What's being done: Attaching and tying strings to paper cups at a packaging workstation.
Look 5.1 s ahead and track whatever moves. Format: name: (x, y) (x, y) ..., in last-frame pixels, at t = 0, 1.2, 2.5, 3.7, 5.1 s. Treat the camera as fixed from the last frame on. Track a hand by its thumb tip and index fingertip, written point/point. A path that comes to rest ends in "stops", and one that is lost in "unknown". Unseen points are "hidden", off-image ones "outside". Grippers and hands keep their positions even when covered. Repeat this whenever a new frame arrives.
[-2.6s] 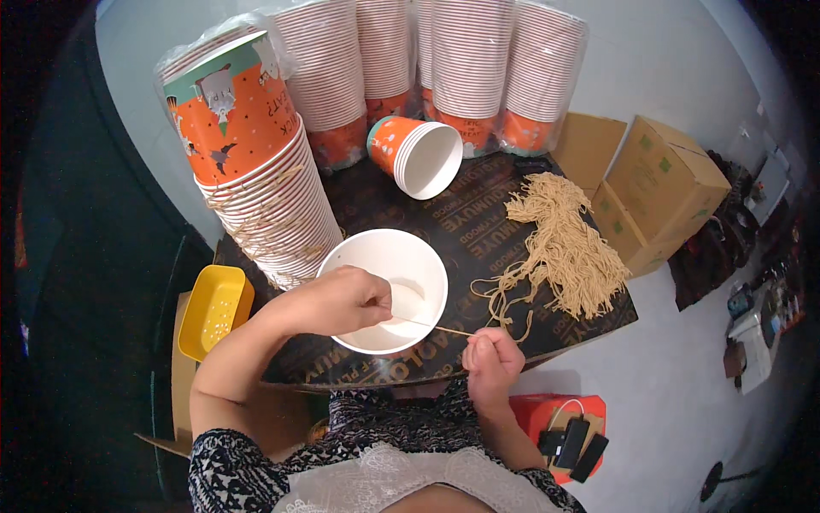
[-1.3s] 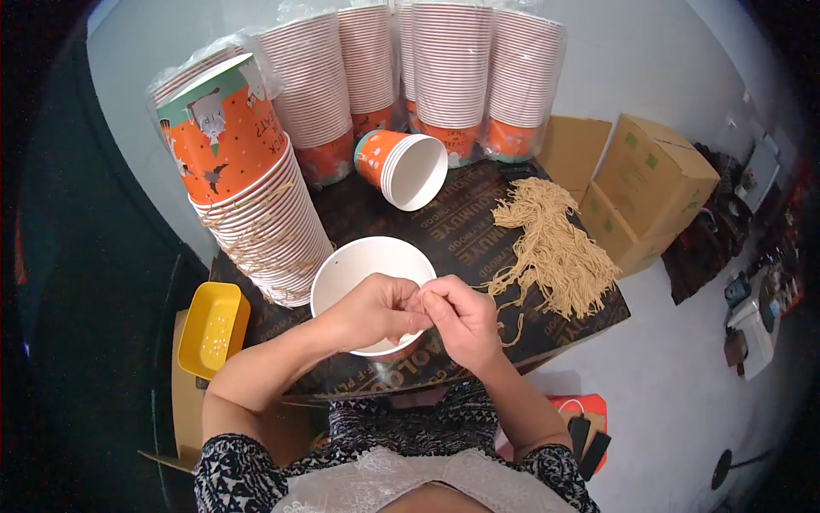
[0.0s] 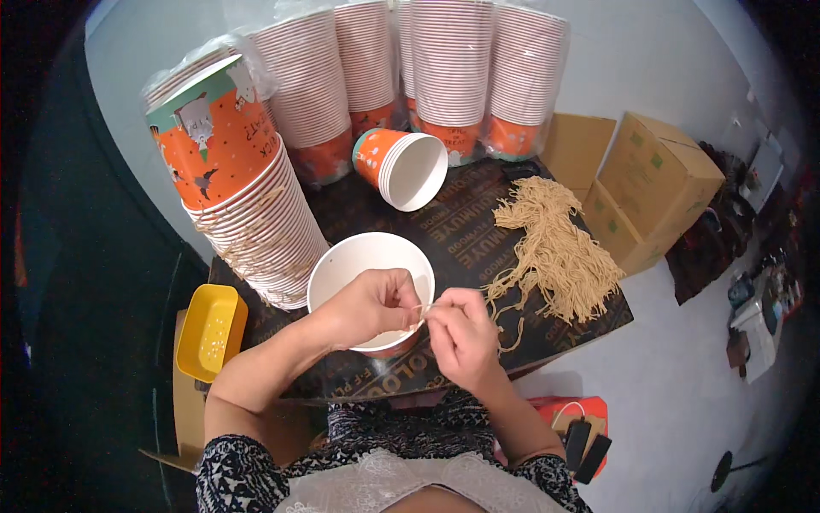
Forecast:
tan twine string: (424, 312) (432, 304) (423, 320) (415, 326) (416, 319)
left hand: (417, 319)/(411, 314) (418, 318)/(411, 312) (410, 340)/(412, 330) (405, 324)/(409, 316) (405, 330)/(401, 324)
right hand: (431, 319)/(430, 312) (428, 320)/(427, 317) (426, 322)/(428, 320) (428, 326)/(418, 327) (419, 328)/(415, 324)

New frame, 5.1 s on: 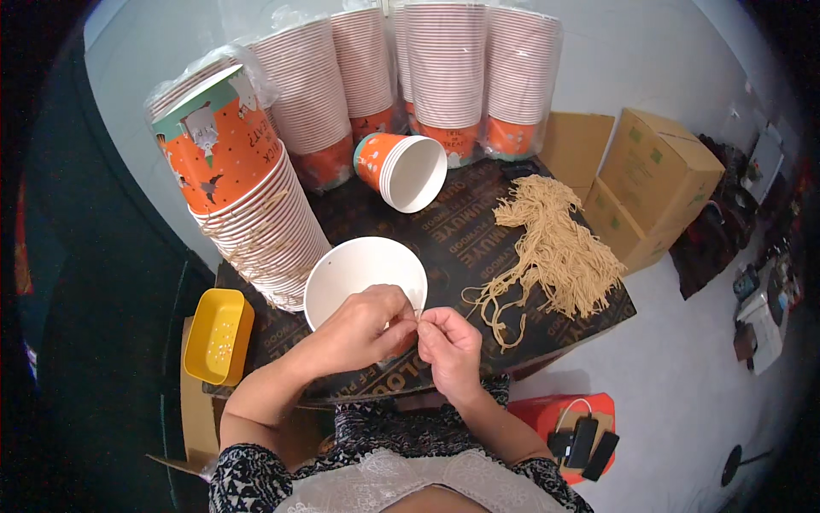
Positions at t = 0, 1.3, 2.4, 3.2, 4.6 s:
orange printed paper cup: (366, 290) (381, 298) (366, 286) stops
tan twine string: (418, 317) (455, 255) (420, 274) (417, 272) (414, 269)
left hand: (407, 327)/(403, 321) (330, 337)/(339, 329) (423, 372)/(419, 377) (385, 364)/(383, 368) (356, 293)/(352, 298)
right hand: (422, 326)/(417, 322) (487, 262)/(485, 272) (467, 323)/(458, 306) (426, 339)/(434, 344) (410, 333)/(416, 327)

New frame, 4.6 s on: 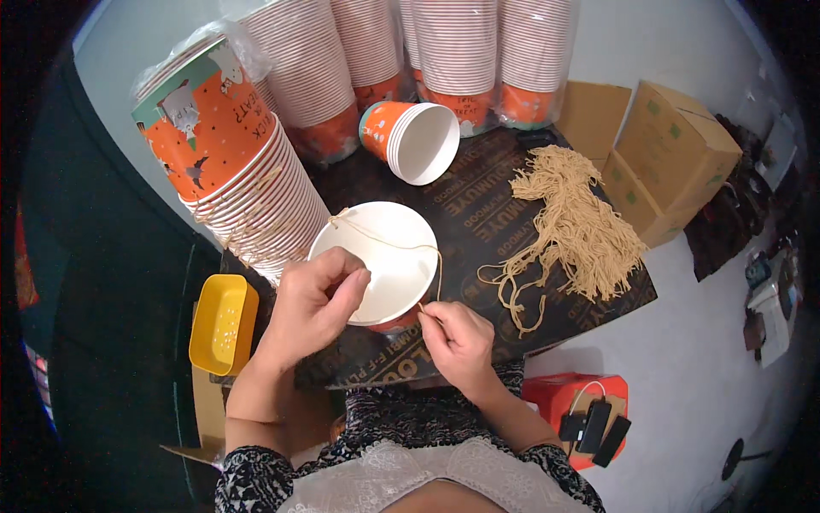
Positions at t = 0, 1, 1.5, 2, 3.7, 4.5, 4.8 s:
tan twine string: (425, 248) (414, 249) (417, 252) (416, 251) (417, 262) (427, 259) (431, 266)
left hand: (361, 278)/(358, 283) (405, 307)/(409, 303) (406, 303)/(403, 304) (403, 297)/(405, 294) (403, 287)/(403, 296) (419, 301)/(426, 276) (411, 305)/(418, 299)
right hand: (422, 317)/(428, 312) (418, 311)/(427, 317) (418, 317)/(426, 316) (417, 316)/(422, 310) (419, 316)/(424, 306) (425, 299)/(433, 292) (445, 304)/(447, 292)

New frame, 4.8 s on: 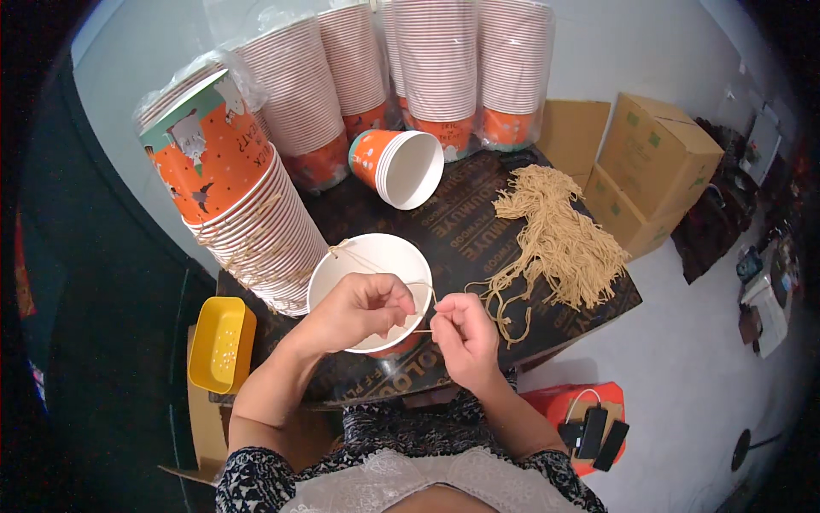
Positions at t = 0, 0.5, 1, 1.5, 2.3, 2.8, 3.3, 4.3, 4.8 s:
orange printed paper cup: (370, 290) (372, 290) (375, 291) (387, 293) stops
tan twine string: (420, 283) (401, 271) (365, 251) (418, 294) (418, 294) (379, 268) (376, 267) (391, 276) (393, 285)
left hand: (403, 320)/(409, 314) (411, 326)/(422, 316) (419, 321)/(425, 314) (424, 321)/(420, 319) (424, 326)/(420, 316) (423, 326)/(419, 317) (421, 320)/(414, 316) (408, 306)/(408, 304) (401, 334)/(397, 327)
right hand: (435, 318)/(436, 307) (429, 308)/(415, 286) (415, 295)/(390, 275) (441, 318)/(443, 309) (430, 333)/(435, 330) (438, 316)/(438, 309) (436, 319)/(432, 311) (432, 328)/(434, 320) (431, 324)/(433, 323)

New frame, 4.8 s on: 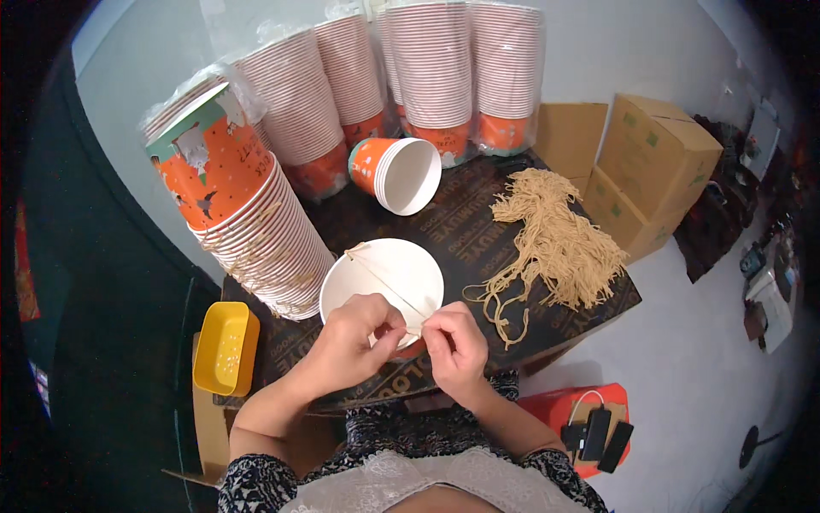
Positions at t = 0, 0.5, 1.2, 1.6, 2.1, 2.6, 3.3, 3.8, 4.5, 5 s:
orange printed paper cup: (382, 292) (383, 292) (383, 289) (384, 289) (383, 290) (387, 297) (312, 344) (91, 144) (194, 148) (208, 150)
tan twine string: (391, 287) (392, 289) (392, 288) (393, 288) (410, 285) (409, 281) (355, 298) hidden hidden (236, 203)
left hand: (399, 334)/(395, 328) (406, 341)/(404, 337) (408, 335)/(408, 330) (409, 344)/(408, 335) (403, 348)/(400, 345) (358, 336)/(348, 327) (249, 347)/(248, 357) (149, 100)/(145, 88) (285, 111)/(274, 108) (384, 163)/(382, 156)
right hand: (428, 326)/(430, 324) (422, 334)/(422, 331) (427, 331)/(422, 335) (424, 332)/(422, 331) (451, 310)/(444, 302) (447, 320)/(436, 313) (404, 395)/(393, 390) (475, 324)/(465, 323) (469, 334)/(459, 333) (464, 337)/(455, 334)

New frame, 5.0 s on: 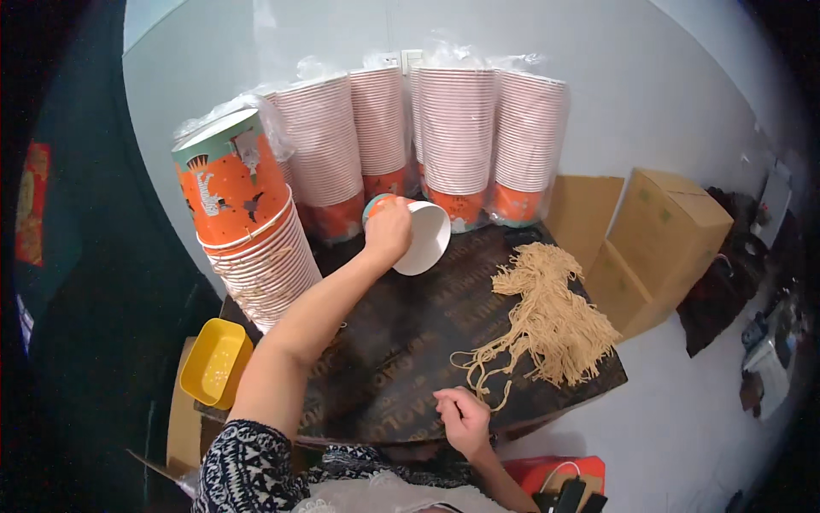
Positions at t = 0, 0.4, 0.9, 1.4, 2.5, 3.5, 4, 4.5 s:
orange printed paper cup: (422, 239) (405, 278) (398, 287) (401, 286) (400, 286) (412, 289) (411, 291) (405, 313)
short stack of nested orange cups: (395, 224) (399, 251) (382, 262) (379, 253) (368, 245) (357, 249) stops
left hand: (399, 222)/(397, 215) (364, 261)/(362, 256) (357, 288)/(352, 286) (359, 293)/(354, 287) (359, 300)/(360, 278) (342, 286)/(366, 282) (320, 293)/(325, 270) (342, 339)/(329, 294)
right hand: (446, 399)/(438, 395) (446, 399)/(439, 395) (440, 302)/(446, 290) (439, 289)/(446, 289) (437, 306)/(432, 308) (464, 294)/(449, 295) (464, 298)/(449, 300) (458, 315)/(439, 320)

